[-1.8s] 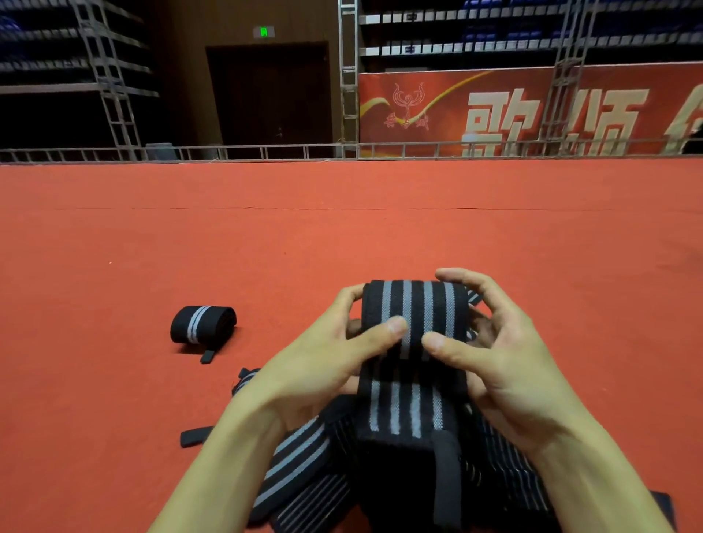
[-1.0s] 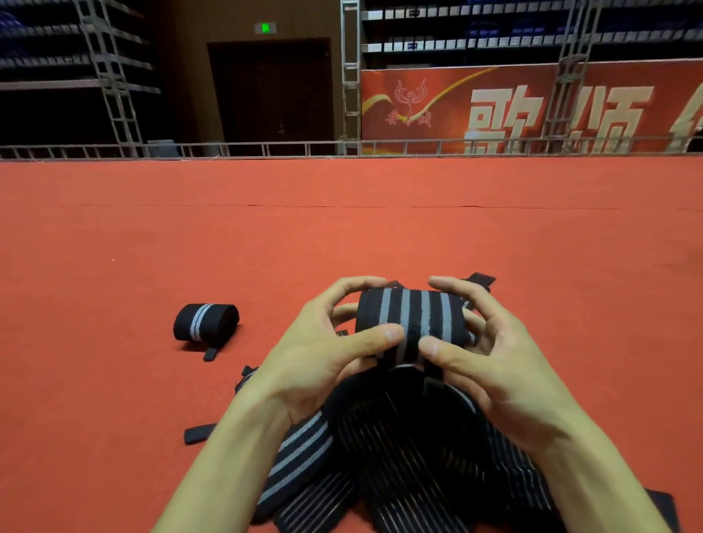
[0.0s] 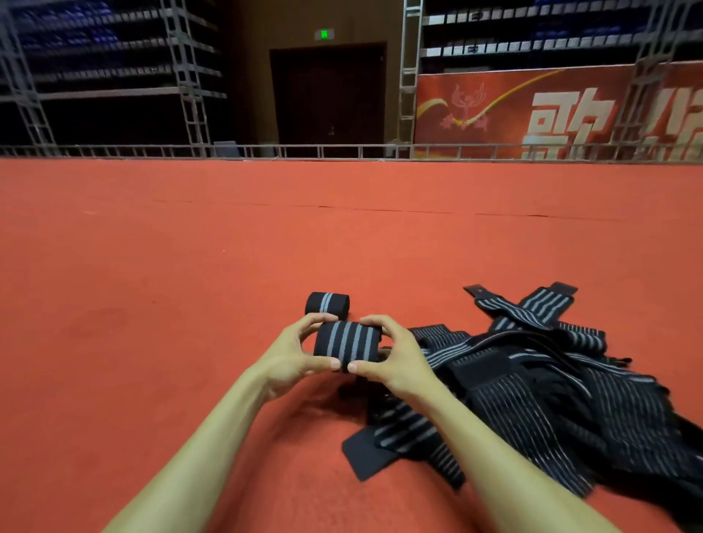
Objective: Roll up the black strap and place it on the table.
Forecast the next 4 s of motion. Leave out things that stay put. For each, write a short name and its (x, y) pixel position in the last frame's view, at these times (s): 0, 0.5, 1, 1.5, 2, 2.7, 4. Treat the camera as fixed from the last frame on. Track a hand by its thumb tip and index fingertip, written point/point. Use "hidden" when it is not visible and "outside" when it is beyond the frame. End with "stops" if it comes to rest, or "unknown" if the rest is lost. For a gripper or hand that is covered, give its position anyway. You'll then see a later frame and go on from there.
rolled black strap with grey stripes: (389, 331) (314, 332) (317, 338) (324, 347) (316, 339) stops
black strap with grey stripes: (472, 346) (472, 346) (472, 346) (472, 346) (425, 363) (421, 369) (494, 418)

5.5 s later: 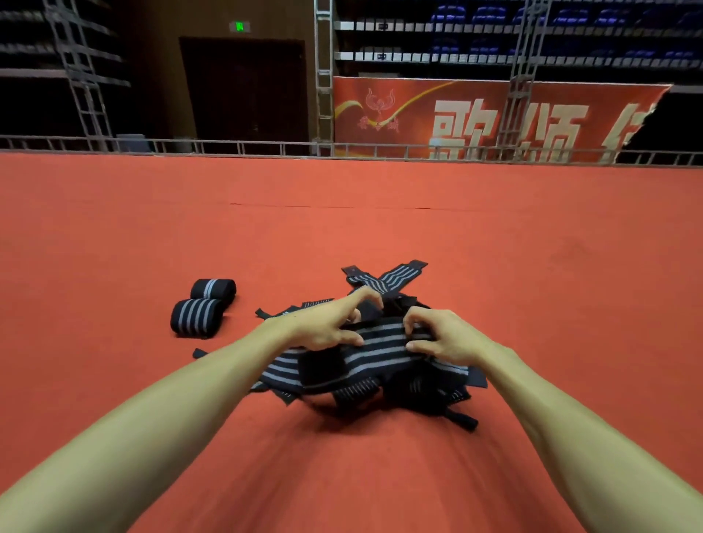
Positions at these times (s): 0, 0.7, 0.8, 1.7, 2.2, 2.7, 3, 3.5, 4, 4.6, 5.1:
black strap with grey stripes: (351, 357) (352, 370) (351, 372) (346, 382) (321, 372) (318, 371) (320, 385) (309, 394) (316, 406) (299, 394) (319, 387)
left hand: (363, 336)/(378, 309) (385, 340)/(386, 328) (378, 343)/(387, 330) (385, 348)/(396, 335) (353, 344)/(366, 328) (344, 330)/(361, 310) (361, 342)/(355, 328) (338, 357)/(355, 340) (368, 352)/(364, 337) (346, 322)/(361, 323) (342, 292)/(352, 307)
right hand: (406, 347)/(409, 335) (407, 343)/(402, 330) (401, 345)/(396, 333) (393, 348)/(384, 315) (402, 334)/(399, 322) (362, 361)/(359, 311) (383, 363)/(367, 326) (369, 370)/(367, 324) (380, 362)/(378, 324) (369, 338)/(370, 322) (415, 352)/(418, 349)

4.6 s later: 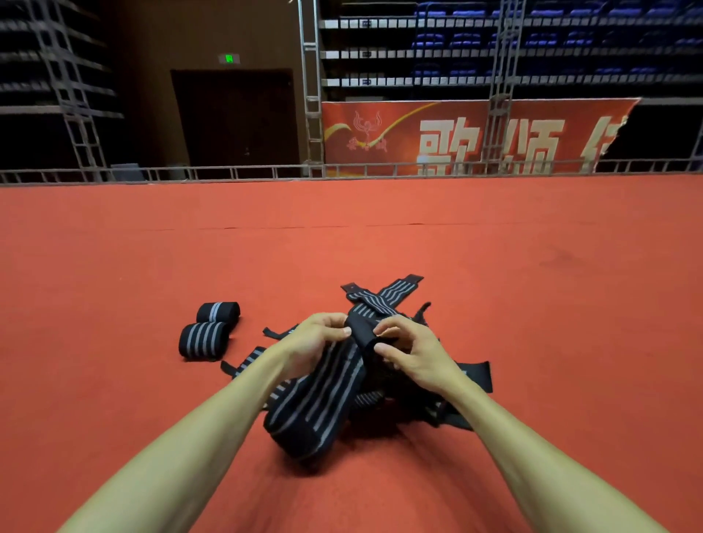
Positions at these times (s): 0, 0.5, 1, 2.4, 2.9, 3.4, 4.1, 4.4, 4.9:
black strap with grey stripes: (313, 407) (333, 397) (322, 355) (389, 330) (388, 397) (409, 347) (400, 356) (402, 352) (406, 325)
second black strap with grey stripes: (373, 302) (373, 302) (373, 302) (373, 302) (373, 302) (381, 303) (375, 307) (378, 302) (380, 260)
black strap with thin dashed stripes: (412, 390) (409, 390) (436, 383) stops
left hand: (353, 335)/(367, 336) (349, 307)/(359, 321) (342, 230)/(352, 243) (367, 428)/(386, 392) (366, 386)/(370, 380) (372, 289)/(369, 293) (367, 301)/(363, 297) (365, 287)/(364, 281) (368, 236)/(373, 224)
right hand: (375, 349)/(375, 335) (419, 360)/(421, 358) (339, 298)/(346, 280) (394, 221)/(397, 185) (425, 299)/(426, 271) (421, 316)/(419, 286) (414, 318)/(412, 291) (415, 317)/(412, 290) (416, 270)/(421, 248)

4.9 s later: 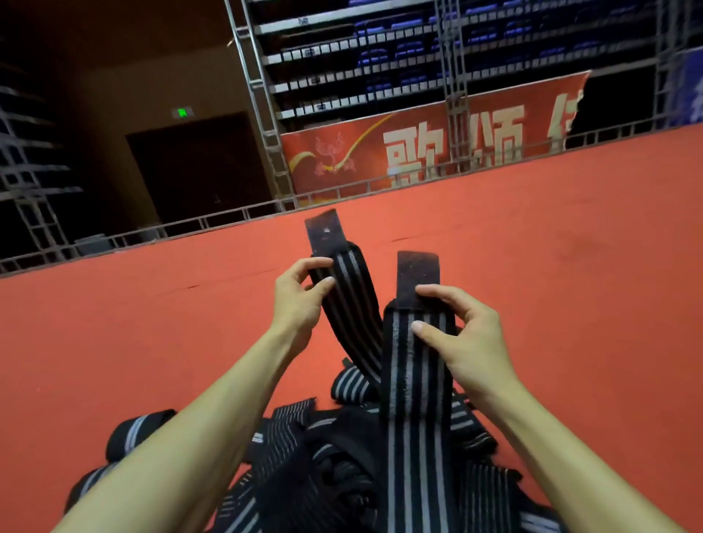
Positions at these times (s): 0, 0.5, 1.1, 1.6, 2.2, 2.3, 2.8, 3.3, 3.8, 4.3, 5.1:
black strap with grey stripes: (417, 434) (422, 461) (429, 433) outside outside outside outside hidden hidden hidden hidden
second black strap with grey stripes: (355, 313) (245, 272) (56, 500) outside hidden outside hidden hidden hidden hidden hidden
left hand: (331, 280)/(333, 262) (149, 115)/(145, 51) outside outside (42, 4)/outside (57, 8)/outside unknown
right hand: (412, 326)/(412, 291) (395, 95)/outside unknown

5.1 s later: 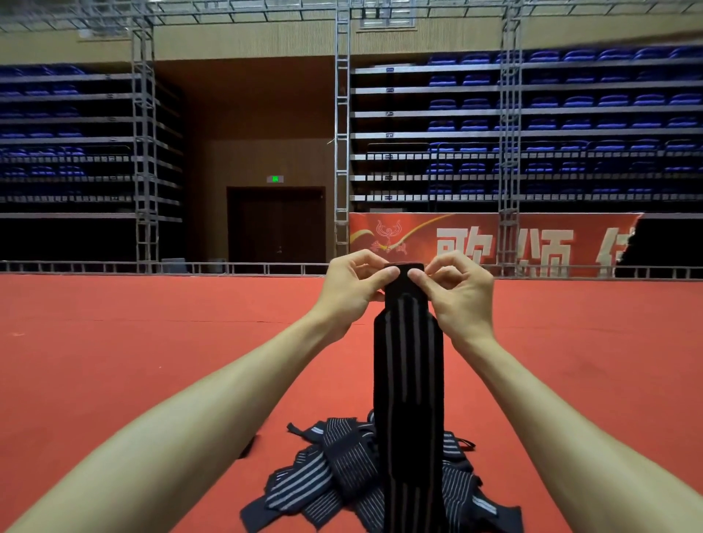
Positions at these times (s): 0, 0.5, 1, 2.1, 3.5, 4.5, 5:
black strap with grey stripes: (423, 437) (419, 426) (423, 414) (412, 379) (386, 456) (383, 505) (387, 469)
second black strap with grey stripes: (408, 437) (402, 426) (407, 413) (400, 374) (378, 449) (379, 505) (384, 469)
left hand: (394, 272)/(391, 274) (386, 251)/(383, 267) (414, 320)/(414, 299) (396, 425)/(381, 354) outside/(370, 496) (368, 399)/(359, 396) (366, 401)/(368, 399)
right hand: (409, 271)/(427, 273) (400, 281)/(407, 255) (419, 270)/(418, 266) (418, 262)/(414, 246) (385, 357)/(378, 345) (375, 432)/(374, 417) (378, 403)/(375, 399)

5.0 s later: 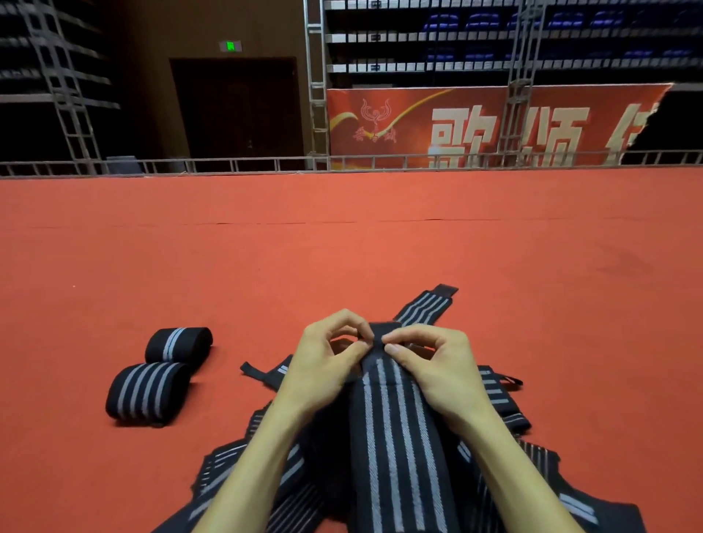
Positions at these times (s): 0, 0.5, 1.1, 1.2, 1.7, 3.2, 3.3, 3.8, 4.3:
black strap with grey stripes: (409, 467) (409, 469) (399, 462) (391, 463) (404, 459) (395, 447) stops
second black strap with grey stripes: (403, 467) (405, 470) (396, 463) (387, 463) (401, 459) (391, 447) stops
left hand: (364, 342)/(369, 342) (366, 335)/(373, 330) (363, 334)/(374, 330) (364, 333)/(376, 330) (366, 315)/(379, 330) (371, 321)/(381, 313) (372, 322)/(383, 313) (374, 312)/(387, 321) (373, 317)/(380, 326)
right hand: (386, 345)/(381, 341) (380, 340)/(383, 335) (378, 332)/(379, 331) (379, 329)/(378, 328) (381, 324)/(378, 319) (379, 322)/(375, 315) (380, 316)/(377, 316) (382, 323)/(382, 319) (379, 324)/(374, 328)

